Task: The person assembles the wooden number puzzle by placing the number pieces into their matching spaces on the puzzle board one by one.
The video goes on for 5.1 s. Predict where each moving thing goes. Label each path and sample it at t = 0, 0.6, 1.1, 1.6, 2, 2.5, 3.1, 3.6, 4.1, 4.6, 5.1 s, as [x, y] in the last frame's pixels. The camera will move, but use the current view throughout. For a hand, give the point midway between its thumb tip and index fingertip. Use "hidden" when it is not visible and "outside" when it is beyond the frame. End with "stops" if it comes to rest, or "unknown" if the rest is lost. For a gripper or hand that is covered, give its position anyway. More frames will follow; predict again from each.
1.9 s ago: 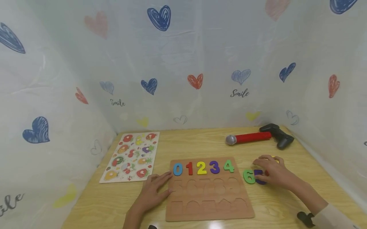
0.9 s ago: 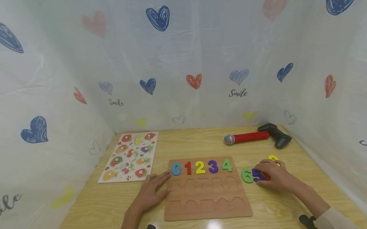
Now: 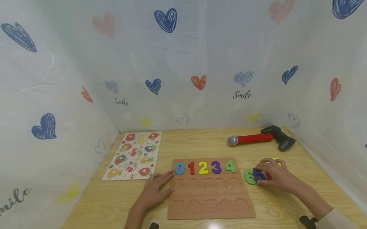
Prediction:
purple number 5 piece: [259, 175] [251, 174] [245, 175] [239, 176] [235, 177] [228, 177] [223, 179] [218, 180] [213, 181] [207, 182] [200, 182]
right hand: [256, 179] [248, 178] [241, 178] [235, 179] [231, 180] [225, 181] [221, 181] [216, 183] [208, 184] [203, 185] [196, 185]

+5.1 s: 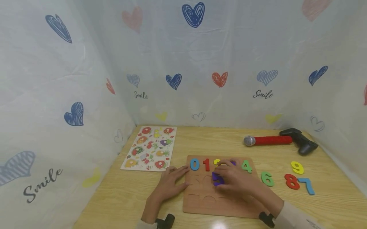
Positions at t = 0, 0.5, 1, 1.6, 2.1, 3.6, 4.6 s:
purple number 5 piece: [217, 179] [211, 180] [205, 180] [199, 181] [196, 182] stops
right hand: [213, 182] [206, 183] [200, 183] [194, 184] [191, 185] [201, 183] [229, 181]

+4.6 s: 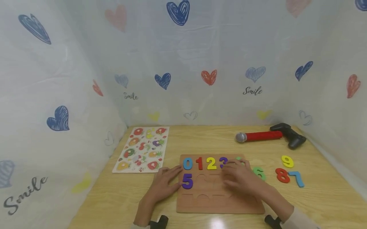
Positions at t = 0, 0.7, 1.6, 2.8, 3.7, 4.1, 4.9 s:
green number 6 piece: [259, 174] hidden [260, 173] [255, 173] [243, 175] [237, 176] [224, 177]
right hand: [221, 179] [239, 177] [254, 176] [252, 176] [239, 179] [234, 179] [221, 179]

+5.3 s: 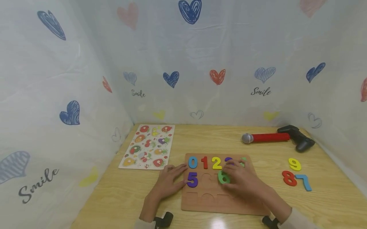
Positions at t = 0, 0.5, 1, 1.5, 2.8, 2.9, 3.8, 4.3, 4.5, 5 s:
green number 6 piece: [224, 177] [218, 178] [213, 179] [209, 179] stops
right hand: [221, 180] [214, 182] [209, 184] [205, 184] [204, 184] [204, 184] [216, 181] [232, 181] [236, 180] [245, 181]

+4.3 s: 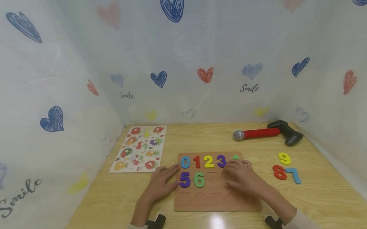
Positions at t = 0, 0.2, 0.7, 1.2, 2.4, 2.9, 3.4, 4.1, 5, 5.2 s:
right hand: [223, 179] [227, 178] [236, 178] [245, 177] [271, 176] [276, 177] [283, 176] [290, 177] stops

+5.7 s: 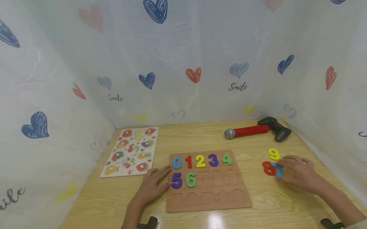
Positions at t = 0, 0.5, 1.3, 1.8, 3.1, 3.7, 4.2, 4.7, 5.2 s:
blue number 7 piece: [278, 169] [271, 168] [265, 170] [262, 171] [252, 172] [248, 173] [244, 174] [241, 174] [238, 174]
right hand: [277, 174] [270, 173] [264, 174] [260, 174] [251, 176] [247, 177] [243, 177] [239, 178] [235, 178]

